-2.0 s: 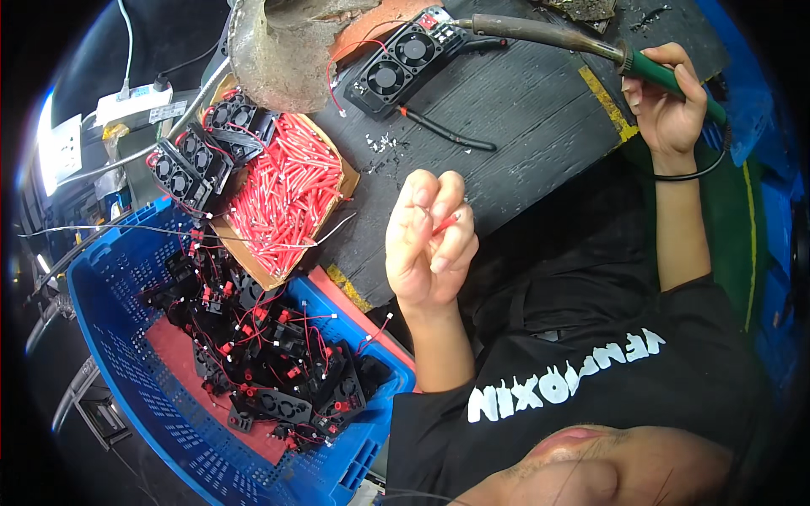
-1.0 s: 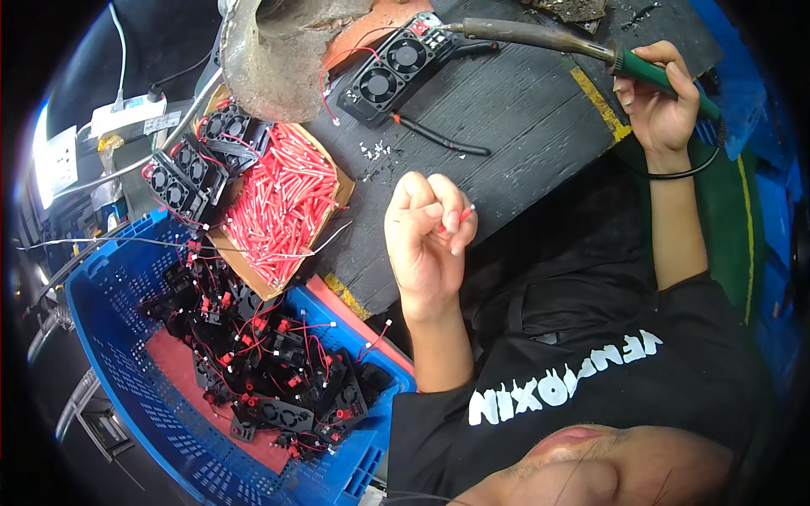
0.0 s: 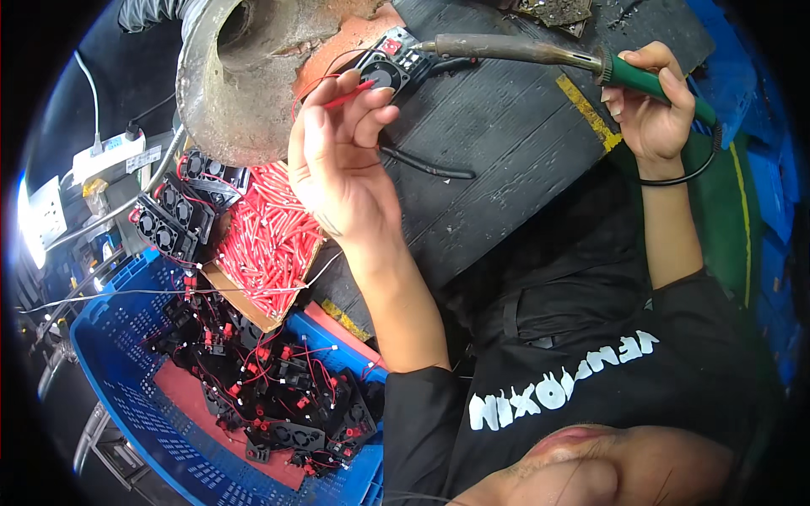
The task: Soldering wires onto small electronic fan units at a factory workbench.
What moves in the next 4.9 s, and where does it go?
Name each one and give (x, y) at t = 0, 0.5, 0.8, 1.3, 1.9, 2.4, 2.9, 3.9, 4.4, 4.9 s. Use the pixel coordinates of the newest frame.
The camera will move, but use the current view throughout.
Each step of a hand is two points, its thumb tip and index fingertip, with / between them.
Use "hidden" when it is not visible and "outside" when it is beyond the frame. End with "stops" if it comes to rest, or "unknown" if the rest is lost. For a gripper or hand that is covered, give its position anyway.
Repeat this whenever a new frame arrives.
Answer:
green-handled soldering iron: (592, 63) (579, 72) (584, 72) (590, 66) (579, 62) (576, 64) (572, 71) stops
short red wire: (351, 94) (387, 74) (391, 75) stops
left hand: (302, 113)/(328, 81) (377, 86)/(369, 74) (381, 82)/(371, 72) (387, 76)/(376, 70) (382, 73)/(374, 69) (381, 71)/(369, 65) (380, 69)/(368, 66) (389, 71)/(378, 65) stops
right hand: (671, 74)/(630, 59) (658, 79)/(616, 62) (667, 83)/(623, 63) (692, 89)/(637, 60) (676, 81)/(621, 54) (673, 84)/(620, 58) (659, 84)/(609, 62) (654, 66)/(623, 67) stops

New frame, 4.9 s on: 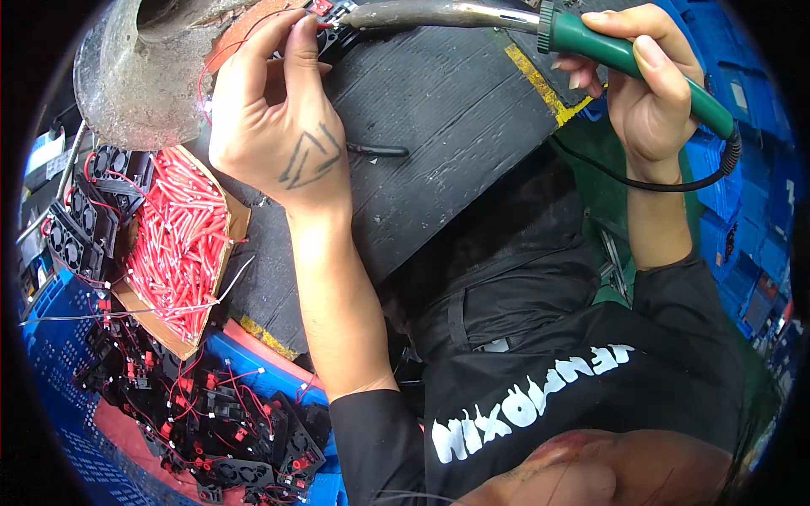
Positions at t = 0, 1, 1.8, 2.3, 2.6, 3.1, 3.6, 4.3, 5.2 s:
green-handled soldering iron: (540, 25) (539, 32) (544, 34) (558, 32) (551, 28) (546, 38) (544, 30) (526, 27) (550, 50)
short red wire: (323, 25) (329, 24) (334, 20) (333, 20) (336, 17) (333, 17) (322, 22) (295, 28) (319, 8)
left hand: (317, 17)/(303, 17) (321, 22)/(311, 15) (325, 15)/(312, 11) (323, 16)/(310, 10) (320, 23)/(312, 12) (303, 39)/(294, 28) (288, 27)/(284, 36) (260, 19)/(249, 33) (304, 25)/(290, 31)
right hand: (644, 26)/(602, 30) (642, 34)/(598, 36) (643, 39)/(600, 40) (655, 45)/(611, 41) (673, 64)/(649, 51) (638, 74)/(595, 47) (623, 53)/(583, 44) (594, 41)/(556, 29) (631, 79)/(590, 51)

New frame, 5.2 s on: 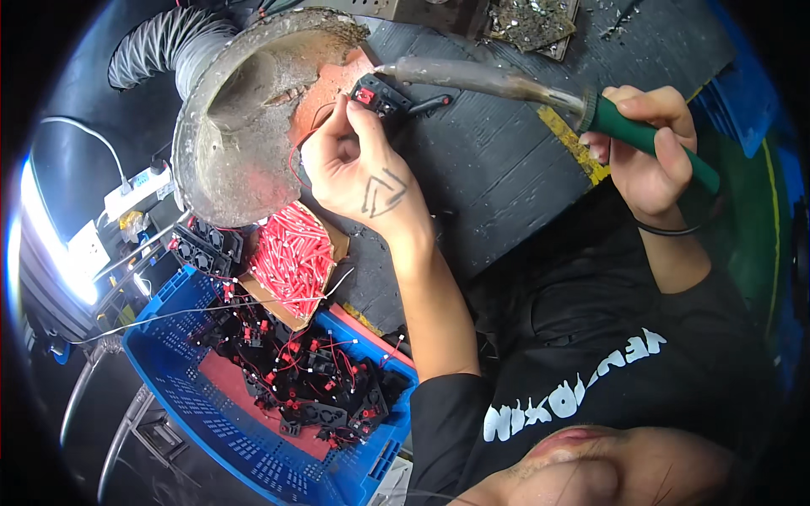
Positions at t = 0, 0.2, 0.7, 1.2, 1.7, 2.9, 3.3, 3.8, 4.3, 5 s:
green-handled soldering iron: (576, 106) (575, 110) (573, 112) (582, 98) (583, 77) (590, 58) (586, 55) (583, 51) stops
long silver solder wire: (209, 309) (209, 309) (209, 309) (209, 309) (225, 310) (228, 235) (229, 236) (230, 234) (232, 229) (235, 222)
left hand: (356, 105)/(348, 106) (364, 108)/(354, 105) (361, 109)/(353, 109) (347, 263)/(339, 253) (357, 291)/(339, 288) (348, 133)/(331, 122) (345, 131)/(329, 124) (348, 132)/(331, 122) (346, 126)/(334, 123) (345, 121)/(336, 123)
right hand: (669, 132)/(621, 102) (675, 143)/(626, 111) (672, 144)/(622, 116) (678, 120)/(625, 89) (670, 87)/(620, 67) (673, 52)/(633, 44) (662, 46)/(618, 37) stops

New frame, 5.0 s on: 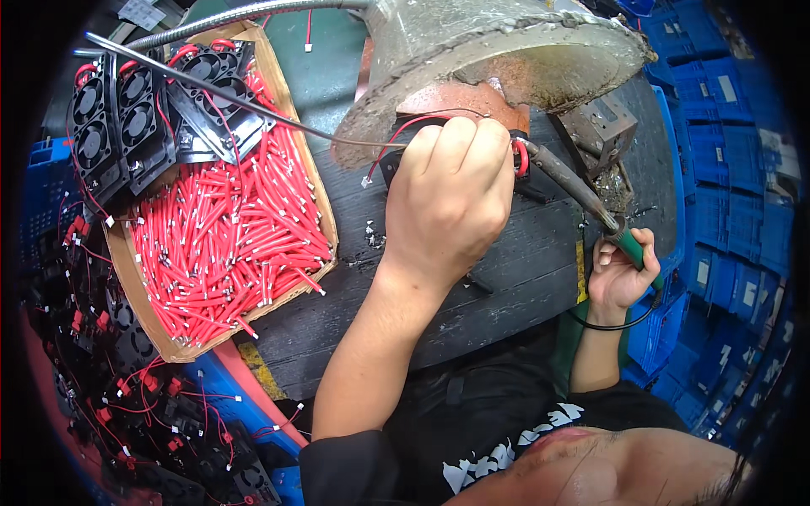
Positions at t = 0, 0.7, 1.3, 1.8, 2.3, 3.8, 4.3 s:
long silver solder wire: (285, 121) (286, 113) (288, 116) (288, 123) (290, 118) (286, 108) (267, 213)
left hand: (497, 157)/(493, 152) (497, 167)/(500, 143) (497, 164)/(499, 141) (496, 161)/(495, 144) (496, 161)/(497, 143) (494, 160)/(494, 138) (465, 185)/(458, 158)

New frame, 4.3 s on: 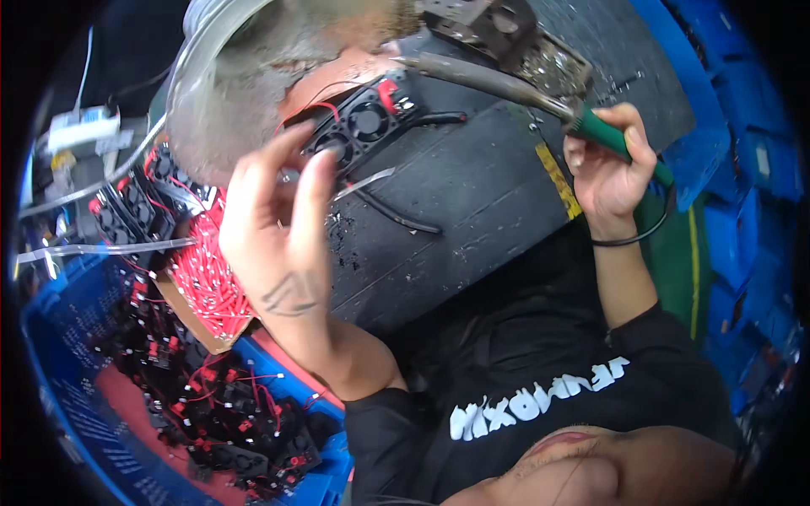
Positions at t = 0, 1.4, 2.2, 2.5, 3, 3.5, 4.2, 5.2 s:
green-handled soldering iron: (567, 115) (565, 115) (560, 109) (561, 110) (635, 113) (607, 65) (564, 48) (564, 48)
short red wire: (385, 97) (301, 254) hidden hidden hidden hidden hidden (727, 195)
black dual-fan unit: (357, 129) (342, 252) (103, 265) (116, 230) (135, 194) (146, 228) (119, 211) (700, 233)
left hand: (318, 157)/(304, 139) (339, 317)/(289, 254) (102, 248)/(95, 268) (128, 222)/(111, 245) (148, 198)/(135, 219) (145, 214)/(135, 238) (117, 206)/(110, 222) (691, 257)/(691, 215)
right hand: (637, 131)/(602, 113) (622, 127)/(584, 105) (614, 117)/(578, 98) (616, 115)/(580, 99) (676, 136)/(646, 109) (667, 85)/(628, 62) (610, 90)/(577, 61) (652, 321)/(677, 265)

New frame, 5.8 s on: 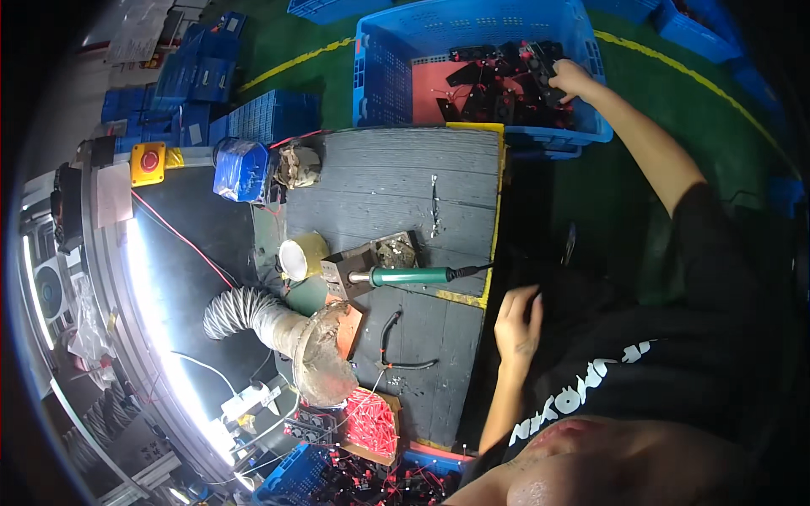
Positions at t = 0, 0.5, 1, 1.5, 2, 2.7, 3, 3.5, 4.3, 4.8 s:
black dual-fan unit: (547, 76) (526, 69) hidden hidden hidden hidden hidden hidden hidden hidden
black dual-fan unit: (310, 433) (310, 433) (310, 433) (301, 403) (307, 411) (313, 415) (312, 415) (312, 413) (312, 413) (300, 411)
black dual-fan unit: (319, 419) (319, 419) (319, 419) (319, 419) (319, 419) (304, 428) (303, 428) (299, 428) (299, 419) (301, 414)
left hand: (537, 298)/(534, 288) (502, 384)/(500, 384) (390, 456)/(381, 463) (310, 403)/(302, 402) (317, 393)/(307, 424) (321, 382)/(304, 415) (316, 388)/(303, 416) (318, 383)/(304, 415) (319, 387)/(308, 414) (323, 395)/(314, 420)
right hand: (548, 84)/(549, 81) (537, 72)/(536, 64) (545, 83)/(534, 75) (627, 101)/(618, 92) (548, 71)/(536, 65) (535, 75)/(522, 71) (548, 73)/(534, 67) (542, 75)/(528, 69) (546, 76)/(532, 70) (583, 78)/(571, 70)

